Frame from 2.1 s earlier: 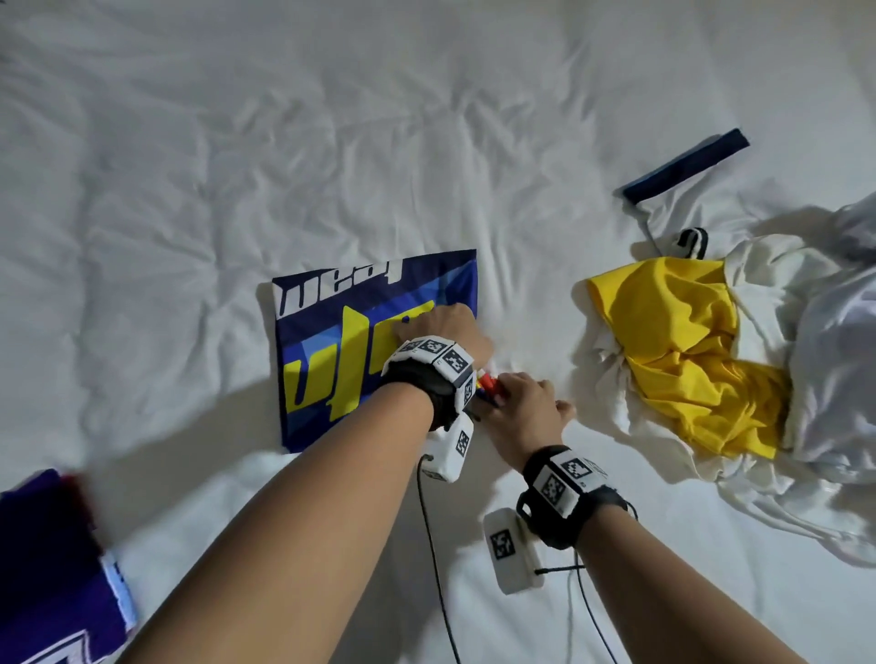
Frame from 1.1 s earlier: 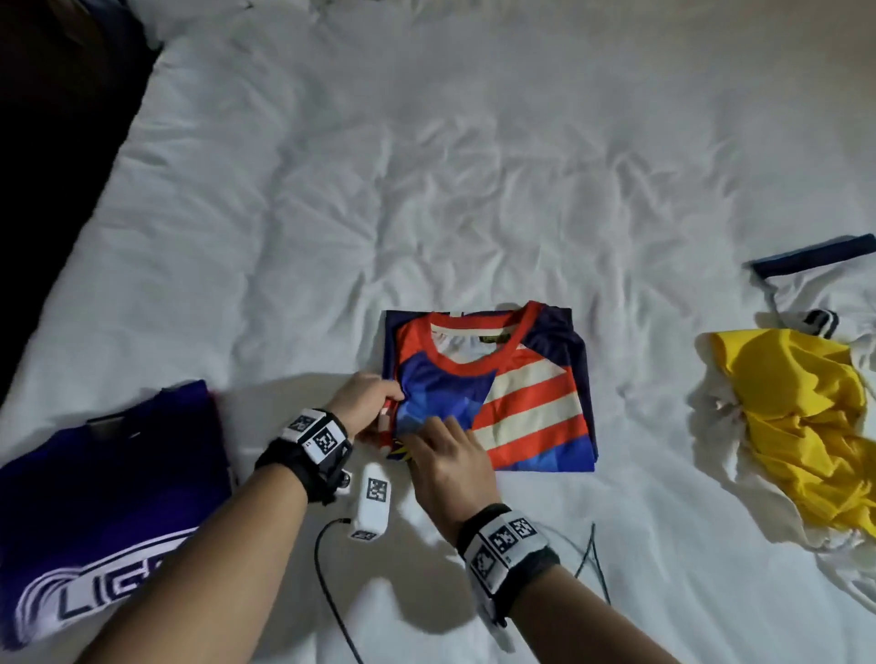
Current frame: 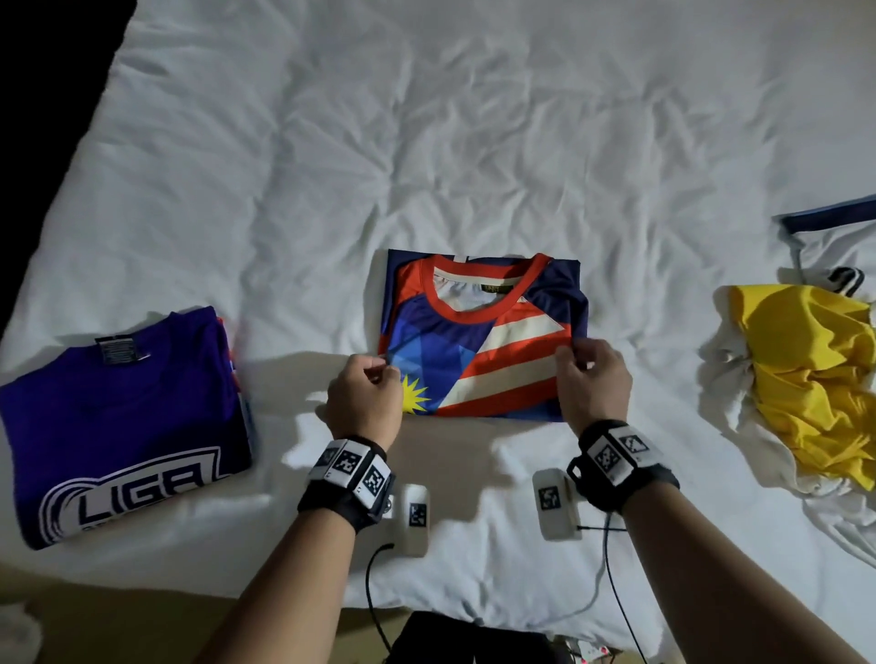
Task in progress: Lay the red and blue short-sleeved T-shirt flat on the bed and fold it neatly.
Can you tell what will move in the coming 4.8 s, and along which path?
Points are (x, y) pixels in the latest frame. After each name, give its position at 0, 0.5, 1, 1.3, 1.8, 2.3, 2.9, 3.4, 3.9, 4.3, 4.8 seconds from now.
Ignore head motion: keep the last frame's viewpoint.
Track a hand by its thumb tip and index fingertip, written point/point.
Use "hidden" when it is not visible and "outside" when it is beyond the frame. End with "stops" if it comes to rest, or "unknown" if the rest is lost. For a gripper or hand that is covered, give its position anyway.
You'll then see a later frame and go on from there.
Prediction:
left hand: (388, 365)/(385, 363) (383, 340)/(384, 356) (413, 286)/(401, 294) (408, 268)/(403, 278) (405, 261)/(396, 273) (447, 298)/(422, 255) (437, 349)/(404, 307) (381, 356)/(383, 367) (384, 373)/(385, 384) (418, 355)/(393, 322) (419, 355)/(410, 327)
right hand: (569, 349)/(568, 346) (568, 305)/(568, 312) (557, 293)/(563, 304) (568, 292)/(567, 299) (563, 265)/(556, 262) (514, 292)/(545, 254) (498, 356)/(534, 318) (502, 356)/(536, 318) (566, 376)/(570, 374) (537, 358)/(564, 322) (542, 370)/(553, 333)

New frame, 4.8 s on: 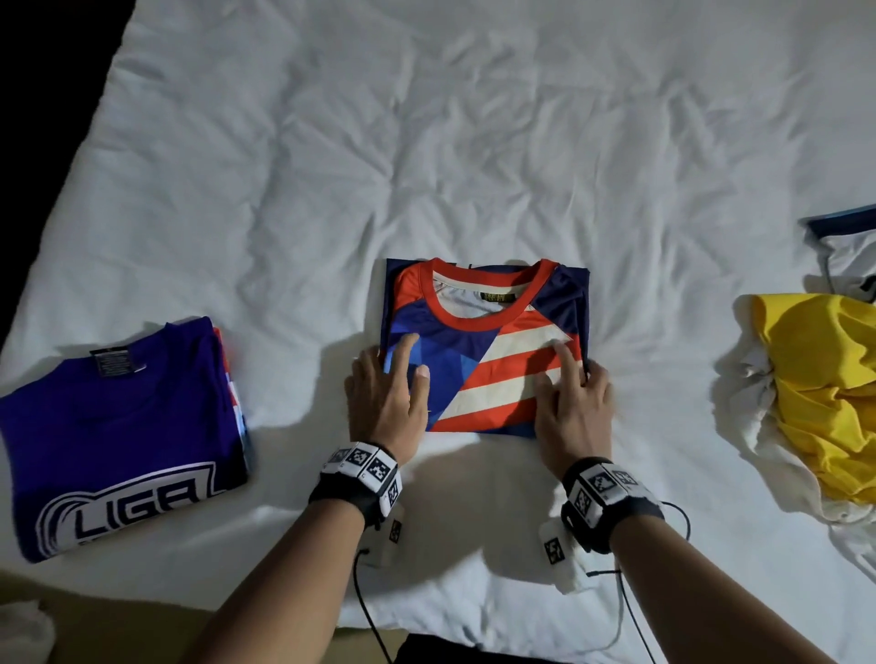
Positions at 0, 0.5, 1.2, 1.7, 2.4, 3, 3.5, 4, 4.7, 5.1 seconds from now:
red and blue T-shirt: (485, 348) (473, 356) (71, 395) (134, 433) (134, 432) (166, 422) (176, 417) (168, 423) (154, 384) (154, 384)
left hand: (419, 367)/(410, 338) (380, 359)/(400, 353) outside (40, 508)/(23, 491) (26, 515)/(18, 498) (104, 487)/(82, 450) (93, 439)/(55, 402) (111, 467)/(83, 434) (306, 396)/(315, 344) outside
right hand: (548, 384)/(559, 345) (558, 366)/(543, 334) (133, 372)/(112, 338) (196, 451)/(178, 406) (179, 445)/(178, 404) (155, 465)/(174, 406) (137, 422)/(176, 358) (146, 473)/(181, 412) (385, 413)/(413, 371) outside

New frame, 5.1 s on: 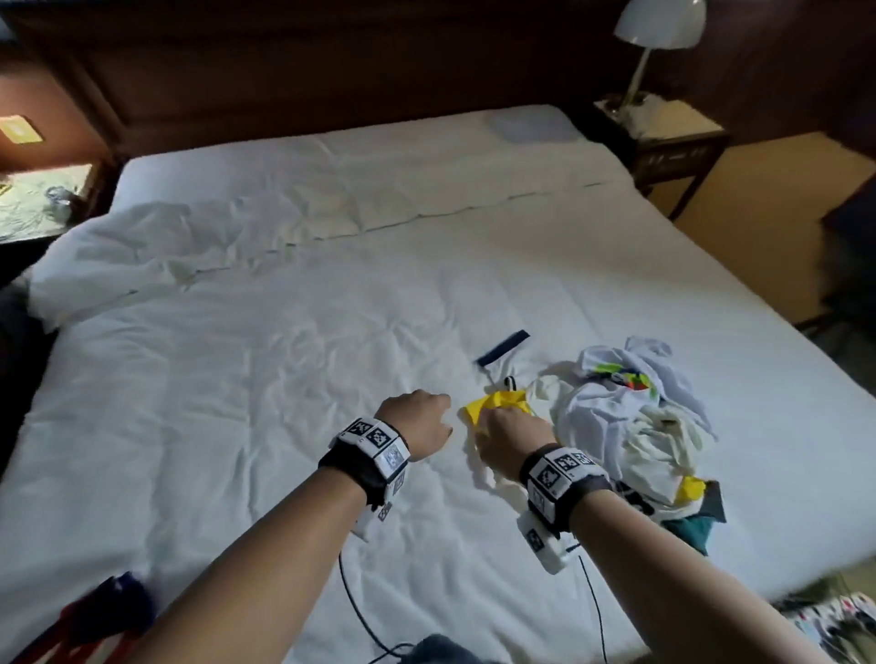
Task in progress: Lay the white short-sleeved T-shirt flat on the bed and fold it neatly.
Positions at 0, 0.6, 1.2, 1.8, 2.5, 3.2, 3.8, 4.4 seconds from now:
white Colour Run T-shirt: (613, 404) (608, 414) (542, 326) (375, 392) (298, 413) (351, 433) (369, 453) (348, 426)
left hand: (449, 423)/(446, 405) (565, 399)/(563, 391) (549, 272)/(571, 264) (272, 214)/(269, 255) (151, 261)/(138, 295) (276, 263)/(304, 292) (334, 396)/(320, 326) (251, 344)/(259, 332)
right hand: (484, 433)/(485, 433) (604, 411)/(602, 417) (592, 296)/(591, 311) (418, 254)/(416, 267) (331, 281)/(327, 301) (303, 319)/(308, 309) (344, 349)/(329, 356) (397, 325)/(397, 362)

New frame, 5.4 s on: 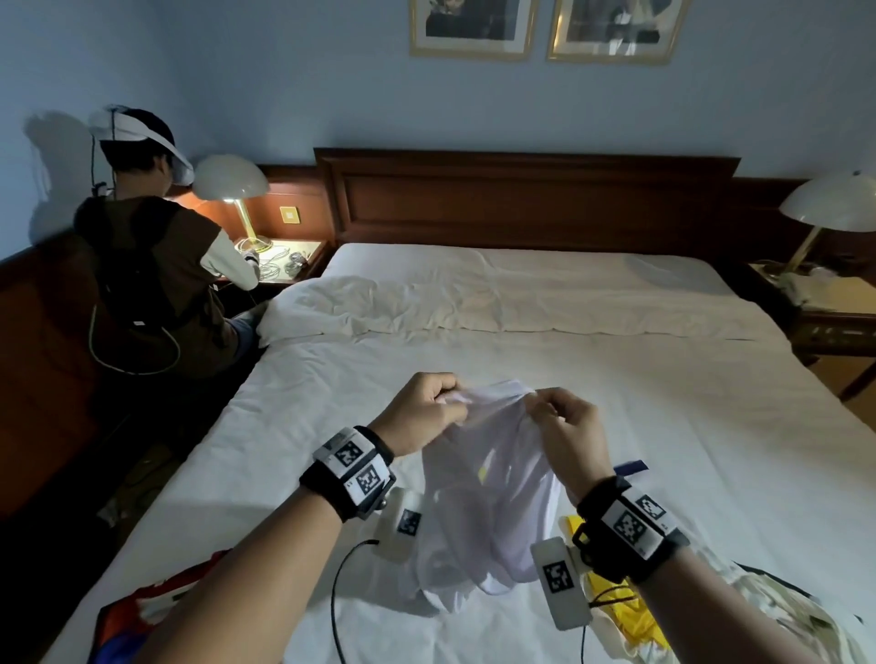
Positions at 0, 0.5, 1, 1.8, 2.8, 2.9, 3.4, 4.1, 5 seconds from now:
white Colour Run T-shirt: (486, 493) (480, 495) (470, 500) (456, 525) (486, 308) (484, 299) (459, 460) (457, 520) (461, 437)
left hand: (465, 410)/(463, 415) (475, 392)/(489, 398) (451, 406)/(455, 416) (385, 452)/(380, 458) (415, 216)/(421, 210) (405, 215)/(411, 206) (342, 524)/(336, 508) outside/(310, 662) (507, 477)/(516, 479)
right hand: (533, 399)/(526, 410) (493, 416)/(482, 412) (494, 426)/(505, 368) (549, 466)/(534, 469) (578, 201)/(576, 203) (589, 196)/(585, 198) (603, 496)/(608, 485) outside (520, 492)/(511, 491)

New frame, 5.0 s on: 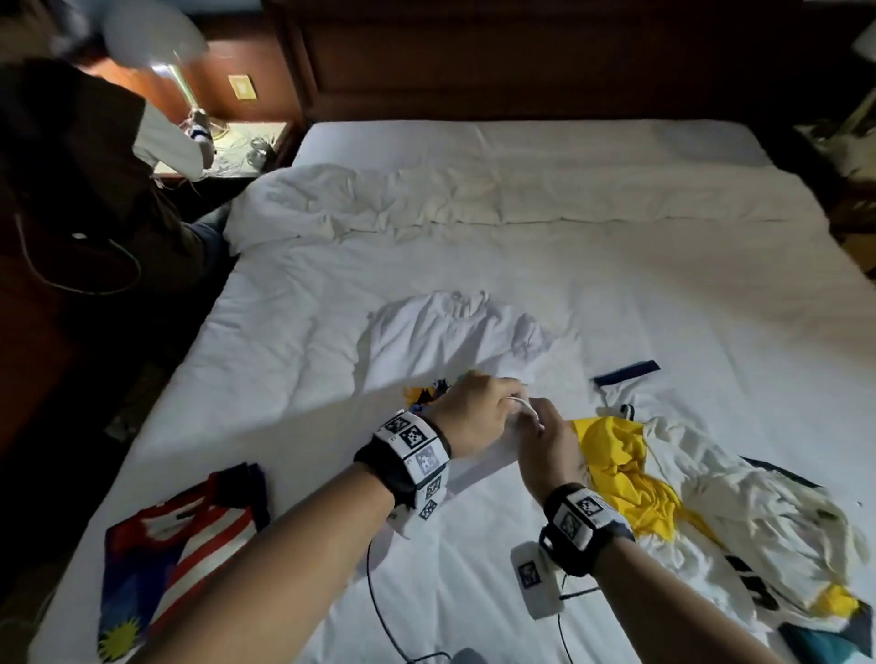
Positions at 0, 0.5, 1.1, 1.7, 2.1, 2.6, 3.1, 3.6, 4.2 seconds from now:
white Colour Run T-shirt: (458, 356) (481, 378) (484, 343) (485, 143) (474, 371) (459, 449) (457, 443) (447, 448) (447, 444)
left hand: (513, 401)/(524, 402) (321, 279)/(330, 283) (387, 269)/(402, 263) (344, 47)/(354, 26) (358, 368)/(368, 352) (314, 614)/(322, 598) (354, 550)/(341, 554) (313, 556)/(302, 574) (419, 558)/(408, 520)
right hand: (527, 413)/(517, 412) (605, 393)/(601, 386) (570, 351)/(560, 350) (649, 60)/(632, 35) (577, 352)/(565, 367) (620, 583)/(619, 578) (573, 532)/(590, 548) (587, 566)/(591, 573) (491, 559)/(498, 529)

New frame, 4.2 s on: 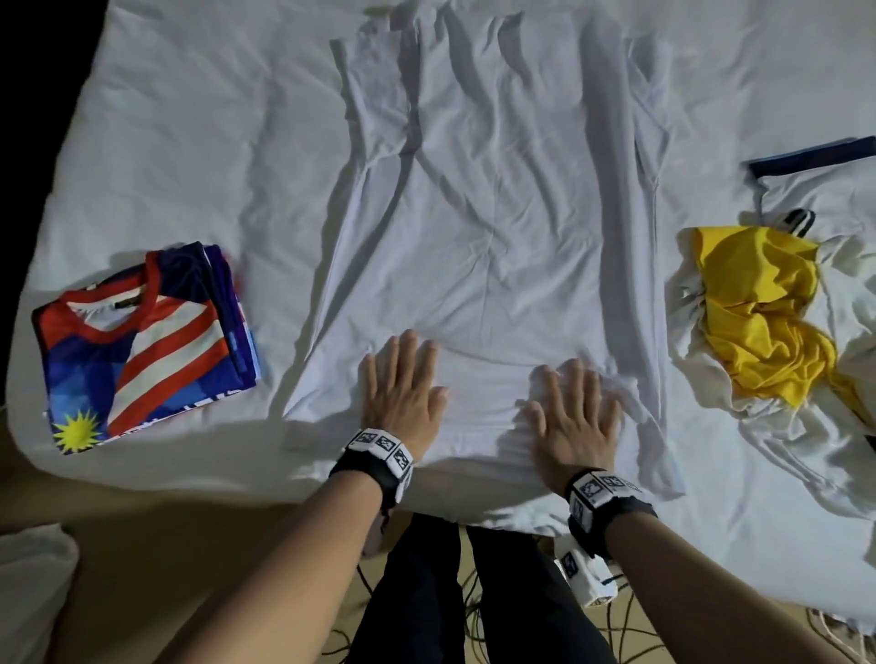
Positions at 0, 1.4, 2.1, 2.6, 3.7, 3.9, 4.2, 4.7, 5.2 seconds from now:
white Colour Run T-shirt: (495, 246) (538, 177) (573, 194) (583, 198) (527, 184) (529, 172) (527, 182) (543, 172) (513, 176)
left hand: (441, 387)/(429, 341) (536, 56)/(531, 27) (675, 38)/(666, 37) (692, 59)/(693, 39) (489, 56)/(491, 36) (486, 25)/(487, 13) (488, 5)/(475, 3) (424, 141)/(396, 137) (271, 117)/(294, 131)
right hand: (537, 401)/(551, 366) (716, 99)/(706, 114) (802, 104)/(788, 135) (780, 120)/(835, 102) (554, 52)/(562, 41) (578, 28)/(581, 20) (590, 15)/(607, 6) (451, 135)/(466, 103) (441, 138)/(461, 102)

